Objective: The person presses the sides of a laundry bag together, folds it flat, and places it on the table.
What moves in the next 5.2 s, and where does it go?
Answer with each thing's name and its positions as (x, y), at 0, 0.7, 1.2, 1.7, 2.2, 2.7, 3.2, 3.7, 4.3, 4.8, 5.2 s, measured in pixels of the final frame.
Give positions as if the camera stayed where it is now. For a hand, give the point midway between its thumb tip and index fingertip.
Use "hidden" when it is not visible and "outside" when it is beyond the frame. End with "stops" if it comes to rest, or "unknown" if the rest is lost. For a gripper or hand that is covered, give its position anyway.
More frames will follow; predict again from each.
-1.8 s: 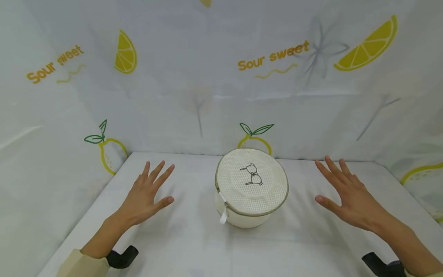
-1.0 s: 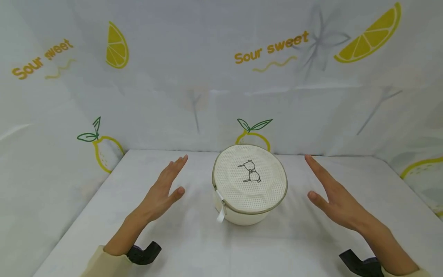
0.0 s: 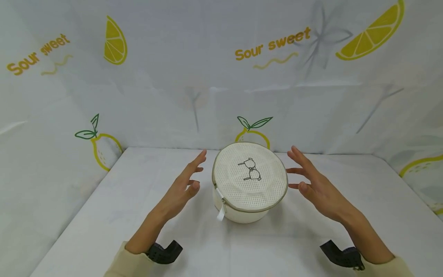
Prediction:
round white mesh laundry bag: (249, 181) (249, 181) (250, 181) (250, 181) (246, 180) (244, 180) (242, 181) stops
left hand: (207, 167) (222, 172) (231, 175) (233, 173) (236, 173) (235, 170) (234, 171) stops
right hand: (297, 167) (287, 172) (282, 172) (274, 172) (266, 170) (264, 167) unknown

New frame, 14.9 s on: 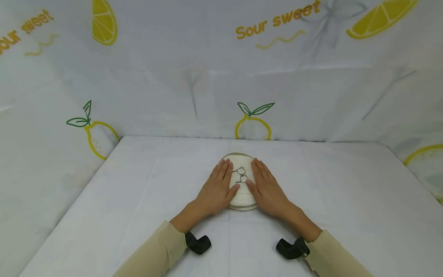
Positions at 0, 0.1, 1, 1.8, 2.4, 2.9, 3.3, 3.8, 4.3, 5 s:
left hand: (240, 175) (240, 175) (241, 176) (240, 176) (235, 159) (249, 164) (251, 169) (252, 171) unknown

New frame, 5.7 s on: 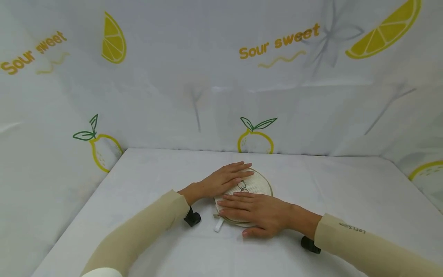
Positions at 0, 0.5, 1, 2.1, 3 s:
left hand: (252, 176) (232, 171) (240, 185) (243, 191) (242, 187)
right hand: (236, 224) (246, 199) (249, 184) stops

